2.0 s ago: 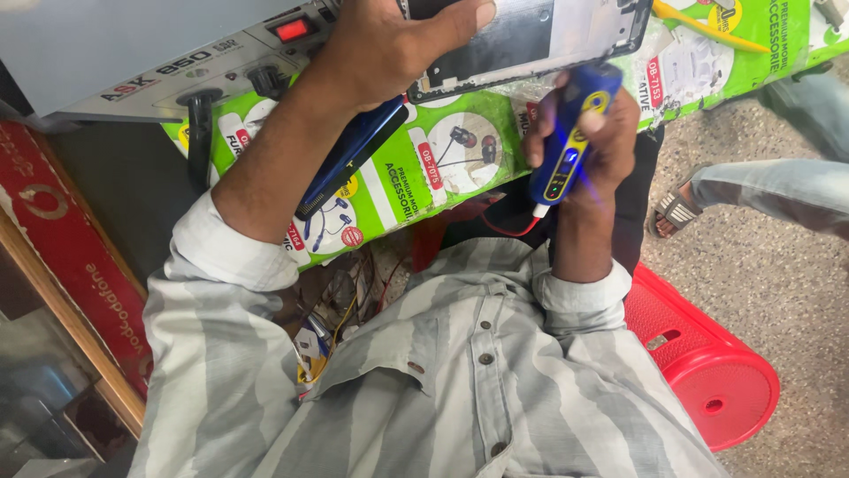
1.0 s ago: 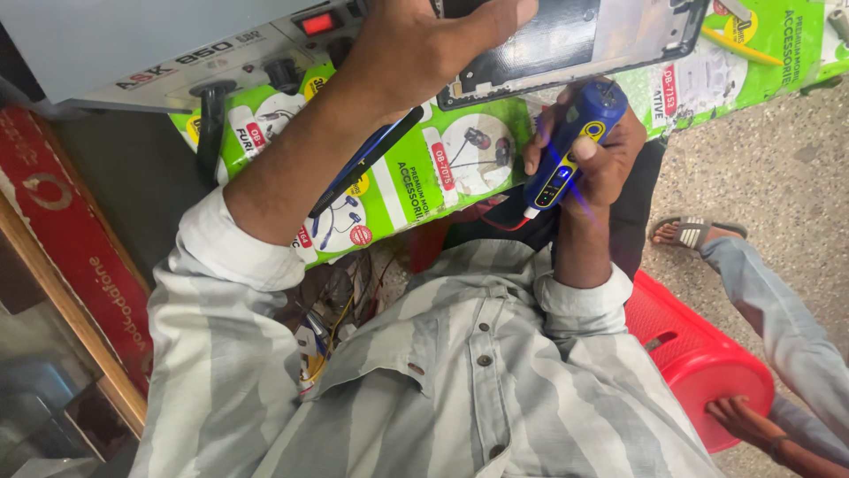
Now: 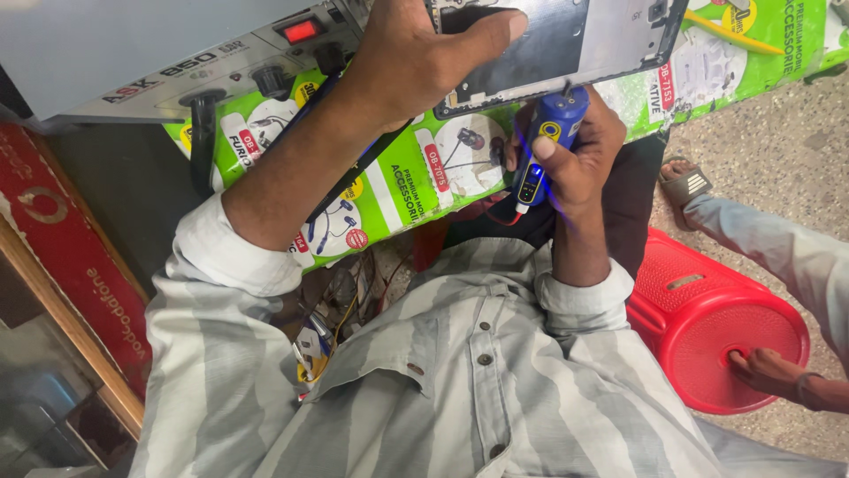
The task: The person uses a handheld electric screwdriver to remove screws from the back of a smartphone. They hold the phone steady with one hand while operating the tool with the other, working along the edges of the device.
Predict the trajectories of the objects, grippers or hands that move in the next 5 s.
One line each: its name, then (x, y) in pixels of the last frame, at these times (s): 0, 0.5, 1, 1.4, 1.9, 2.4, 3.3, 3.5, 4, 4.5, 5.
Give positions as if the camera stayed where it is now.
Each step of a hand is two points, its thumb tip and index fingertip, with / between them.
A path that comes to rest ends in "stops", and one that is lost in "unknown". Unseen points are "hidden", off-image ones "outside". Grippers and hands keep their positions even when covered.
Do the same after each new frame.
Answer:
disassembled smartphone chassis: (554, 32) (559, 34) (557, 31) (550, 32) (547, 30) (550, 32) (543, 27) (543, 25) (541, 27) (542, 30) (536, 54)
blue and yellow electric screwdriver: (548, 146) (535, 149) (547, 144) (562, 142) (557, 140) (548, 142) (588, 129) (591, 129) (585, 132) (593, 131) (635, 122)
left hand: (511, 28)/(497, 13) (513, 30)/(493, 18) (507, 27)/(491, 15) (498, 30)/(483, 22) (494, 28)/(483, 23) (499, 24)/(477, 27) (489, 17)/(474, 14) (480, 26)/(469, 19) (478, 26)/(464, 25) (472, 35)/(465, 20) (474, 50)/(464, 19)
right hand: (542, 139)/(538, 114) (530, 142)/(532, 115) (537, 139)/(534, 109) (556, 134)/(548, 104) (554, 133)/(550, 100) (539, 134)/(539, 106) (604, 109)/(592, 86) (606, 113)/(593, 88) (592, 117)/(587, 86) (614, 113)/(600, 91) (684, 104)/(650, 70)

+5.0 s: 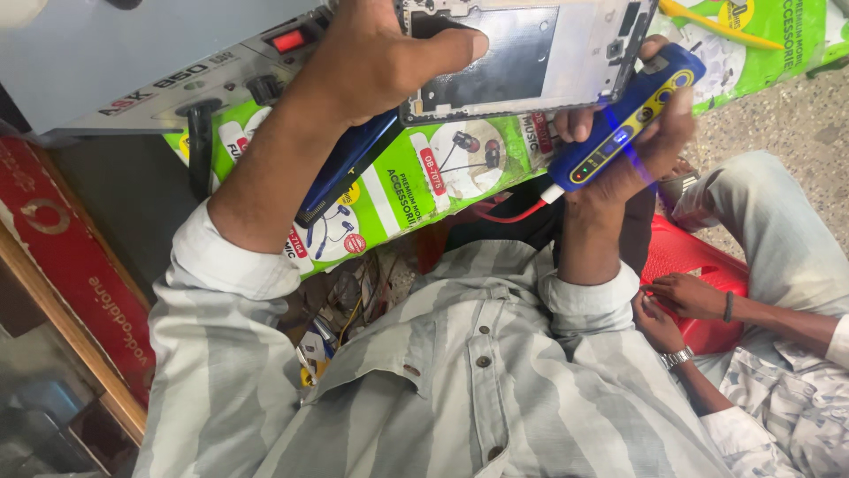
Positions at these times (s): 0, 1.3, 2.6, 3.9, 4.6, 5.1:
disassembled smartphone chassis: (523, 56) (460, 20) (499, 3) (494, 3) stops
blue and yellow electric screwdriver: (625, 119) (493, 153) (499, 149) (500, 149) (497, 151) (512, 143)
left hand: (460, 53)/(449, 24) outside outside outside outside outside
right hand: (672, 100)/(637, 68) (478, 146)/(463, 110) (479, 143)/(472, 106) (481, 146)/(477, 123) (479, 147)/(475, 121) (501, 136)/(489, 112)

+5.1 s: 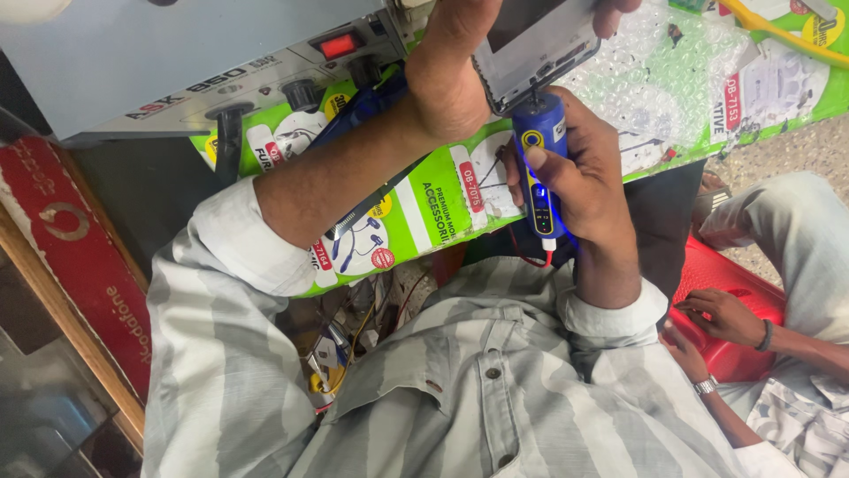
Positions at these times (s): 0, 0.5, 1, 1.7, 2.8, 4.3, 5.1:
disassembled smartphone chassis: (531, 29) (535, 32) (542, 30) (549, 33) (535, 34) (527, 38) (619, 30)
blue and yellow electric screwdriver: (541, 163) (546, 164) (543, 163) (537, 169) (562, 156) (590, 153) (627, 143)
left hand: outside outside/(595, 3) (490, 38)/(588, 12) (519, 131)/(593, 3) outside/(591, 3) outside/(605, 11) (581, 104)/(613, 12)
right hand: (530, 157)/(518, 130) (537, 155)/(521, 125) (533, 154)/(515, 118) (528, 162)/(509, 129) (562, 137)/(540, 97) (613, 133)/(581, 101) (594, 120)/(658, 85)

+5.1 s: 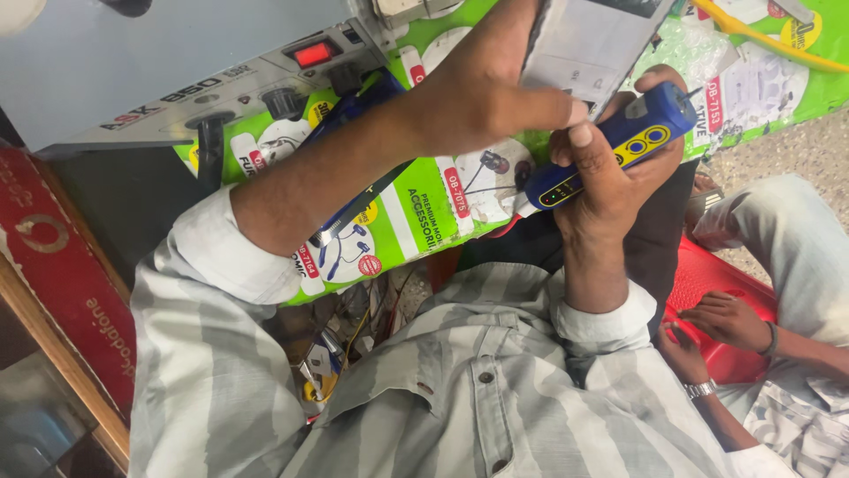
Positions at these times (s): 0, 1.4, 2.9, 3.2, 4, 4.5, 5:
disassembled smartphone chassis: (597, 37) (629, 26) (623, 26) (620, 24) (610, 24) stops
blue and yellow electric screwdriver: (610, 146) (533, 172) (542, 168) (539, 169) (541, 167) stops
left hand: (562, 108)/(589, 20) outside/(547, 22) outside/(548, 24) (559, 0)/(557, 27) outside/(517, 29) outside/(526, 38) outside/(532, 34)
right hand: (578, 124)/(639, 89) (516, 176)/(508, 134) (525, 166)/(528, 147) (522, 170)/(526, 150) (524, 170)/(519, 145) (527, 172)/(523, 144) (529, 169)/(531, 153)

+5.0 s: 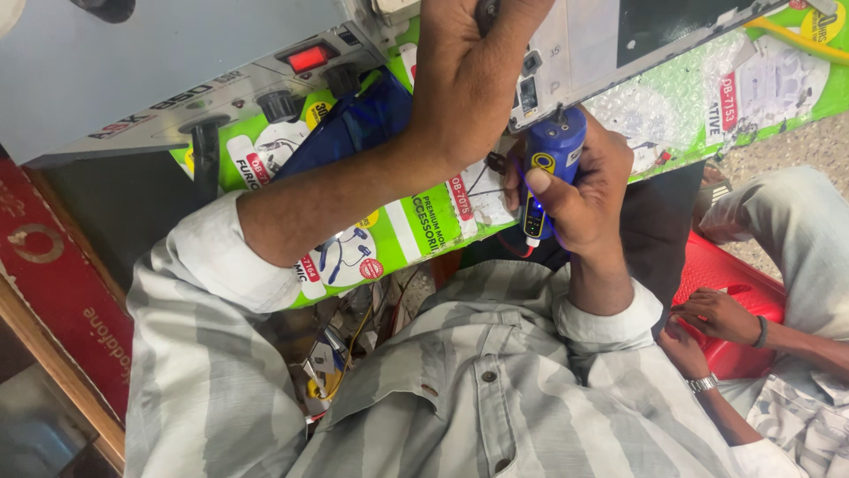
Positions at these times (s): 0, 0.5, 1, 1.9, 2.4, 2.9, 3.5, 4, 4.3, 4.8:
blue and yellow electric screwdriver: (548, 170) (534, 177) (531, 180) (543, 175) (540, 176) stops
left hand: outside/(534, 33) outside/(526, 34) outside/(522, 44) outside/(527, 41) outside/(548, 25) outside/(546, 30) outside/(537, 28) (561, 4)/(556, 36) outside/(551, 27) outside/(542, 35)
right hand: (530, 173)/(532, 155) (513, 187)/(503, 157) (510, 189)/(503, 166) (533, 181)/(516, 151) (529, 183)/(517, 159) (525, 186)/(512, 160) (527, 183)/(511, 157) (518, 188)/(502, 161) (518, 186)/(501, 156) (523, 183)/(509, 154)

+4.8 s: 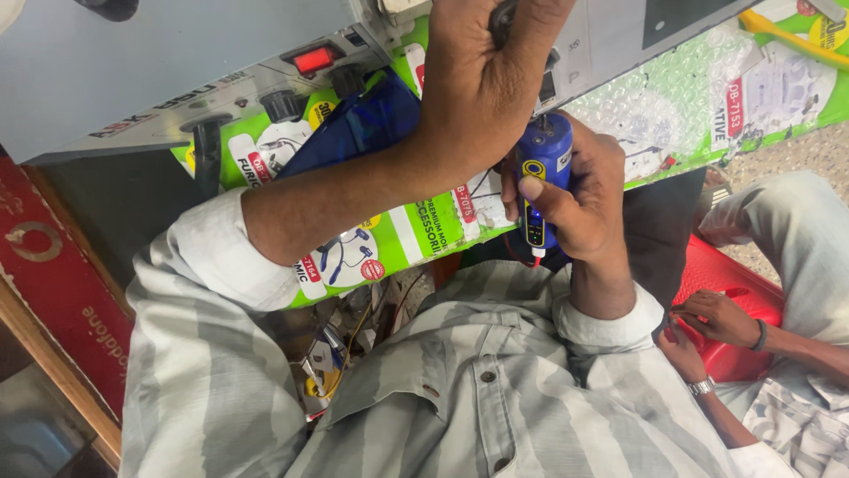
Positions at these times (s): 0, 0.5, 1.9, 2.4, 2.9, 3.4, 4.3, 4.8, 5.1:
blue and yellow electric screwdriver: (541, 177) (548, 172) (554, 171) (542, 175) (551, 171) (552, 172) (557, 171) (544, 179) (548, 177)
left hand: outside/(551, 36) (583, 18)/(593, 11) outside/(541, 26) outside/(531, 42) outside/(530, 45) outside/(538, 40) outside/(543, 45) outside/(553, 34) outside/(537, 46)
right hand: (527, 184)/(514, 155) (535, 175)/(521, 149) (541, 173)/(526, 147) (527, 184)/(512, 159) (536, 177)/(519, 148) (539, 175)/(524, 146) (547, 173)/(534, 146) (532, 187)/(518, 158) (534, 187)/(517, 158)

